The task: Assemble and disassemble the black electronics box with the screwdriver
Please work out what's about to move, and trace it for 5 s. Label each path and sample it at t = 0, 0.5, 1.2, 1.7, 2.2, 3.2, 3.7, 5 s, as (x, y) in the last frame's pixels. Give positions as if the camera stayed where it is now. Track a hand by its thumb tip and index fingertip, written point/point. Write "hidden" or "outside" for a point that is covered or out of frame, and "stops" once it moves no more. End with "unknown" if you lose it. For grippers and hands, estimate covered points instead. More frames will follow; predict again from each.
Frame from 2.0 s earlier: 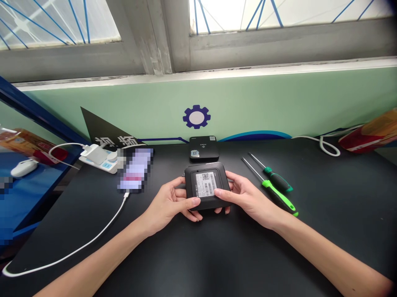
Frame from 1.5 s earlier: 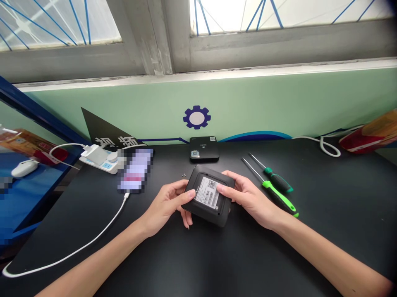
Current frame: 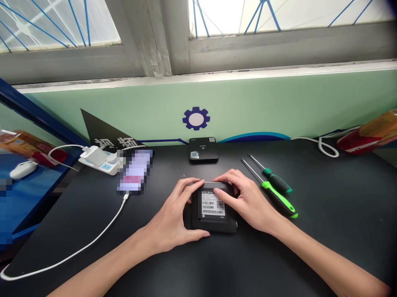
tiny metal screws: (183, 176) (183, 176) hidden hidden hidden (223, 191) hidden hidden
left hand: (207, 233)/(205, 182) (189, 189)/(183, 186) (176, 182)/(183, 180) (171, 187)/(181, 185) (194, 179)/(190, 190) (220, 192)/(216, 207) (208, 182)/(206, 196) (211, 193)/(211, 201)
right hand: (215, 189)/(213, 185) (217, 189)/(213, 189) (221, 192)/(218, 190) (220, 191)/(216, 190) (217, 191)/(213, 189) (224, 191)/(223, 198) (232, 174)/(230, 179) (227, 200)/(229, 202)

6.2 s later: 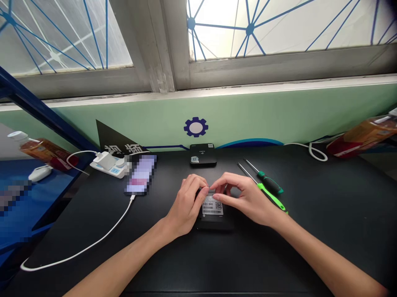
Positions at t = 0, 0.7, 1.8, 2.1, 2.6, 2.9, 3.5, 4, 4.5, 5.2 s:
tiny metal screws: hidden (190, 179) (197, 180) hidden hidden hidden hidden (200, 177) (200, 180) hidden
left hand: (206, 187)/(207, 196) (190, 173)/(188, 188) (196, 176)/(194, 189) (191, 170)/(191, 183) (190, 170)/(189, 181) (190, 170)/(189, 180) (190, 173)/(191, 181) (201, 180)/(201, 186) (203, 182)/(202, 190) (204, 237)/(213, 192)
right hand: (214, 195)/(212, 193) (192, 180)/(190, 185) (198, 182)/(197, 186) (201, 182)/(199, 186) (201, 190)/(200, 196) (201, 190)/(199, 196) (203, 187)/(198, 190) (204, 178)/(201, 179) (203, 180)/(201, 183) (202, 189)/(203, 192)

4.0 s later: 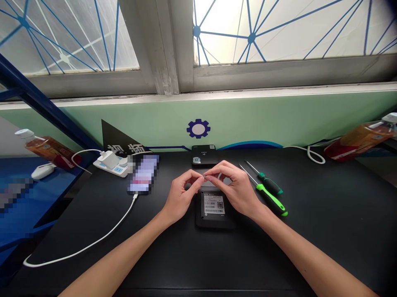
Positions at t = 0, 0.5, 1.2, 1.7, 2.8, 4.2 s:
lime green and black screwdriver: (266, 192) (266, 192) (266, 192) (266, 192) (266, 192) (231, 167)
left hand: (205, 178)/(205, 184) (207, 181)/(206, 188) (208, 234)/(215, 191) (208, 225)/(211, 192) (207, 226)/(212, 187) (216, 236)/(222, 192)
right hand: (208, 176)/(205, 178) (207, 179)/(206, 181) (206, 187)/(207, 190) (204, 207)/(205, 211) (215, 176)/(220, 184) (233, 159)/(230, 156)

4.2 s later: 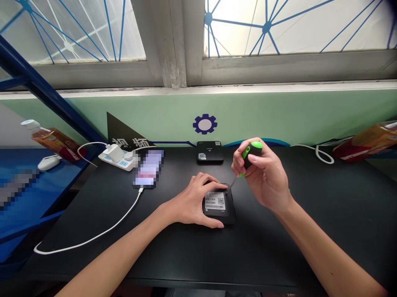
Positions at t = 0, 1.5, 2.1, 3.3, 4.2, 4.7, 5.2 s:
lime green and black screwdriver: (245, 163) (251, 174) (249, 175) (247, 175) stops
left hand: (223, 232)/(230, 189) (218, 203)/(220, 187) stops
right hand: (246, 156)/(244, 152) (256, 165)/(245, 165) (254, 169)/(243, 170) (255, 171)/(237, 174) (248, 179)/(240, 174) stops

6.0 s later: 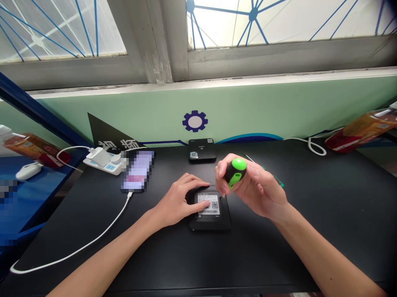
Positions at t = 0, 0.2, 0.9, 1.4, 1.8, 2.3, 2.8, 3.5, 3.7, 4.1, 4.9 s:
right hand: (244, 165)/(223, 177) (235, 177)/(229, 170) (245, 168)/(225, 169) (243, 168)/(227, 171) (239, 174)/(228, 170) (241, 170)/(226, 175) (246, 161)/(227, 179) (251, 160)/(231, 174) (249, 158)/(231, 181) (249, 163)/(232, 181) (249, 161)/(229, 184)

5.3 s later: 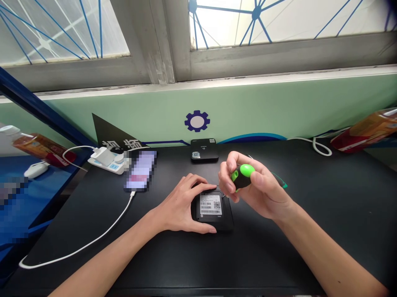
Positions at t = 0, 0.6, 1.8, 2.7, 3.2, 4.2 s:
black electronics box with white label: (212, 208) (209, 209) (210, 208) (209, 200) stops
lime green and black screwdriver: (239, 179) (252, 170) (248, 169) (241, 182) (239, 182) (242, 180)
left hand: (215, 236)/(217, 190) (197, 230)/(218, 192) (219, 235)/(219, 188) (208, 223)/(218, 189) (213, 222)/(217, 188) (215, 222)/(213, 181)
right hand: (250, 172)/(234, 174) (287, 149)/(253, 165) (271, 150)/(248, 162) (252, 180)/(238, 171) (251, 180)/(235, 174) (259, 168)/(238, 176)

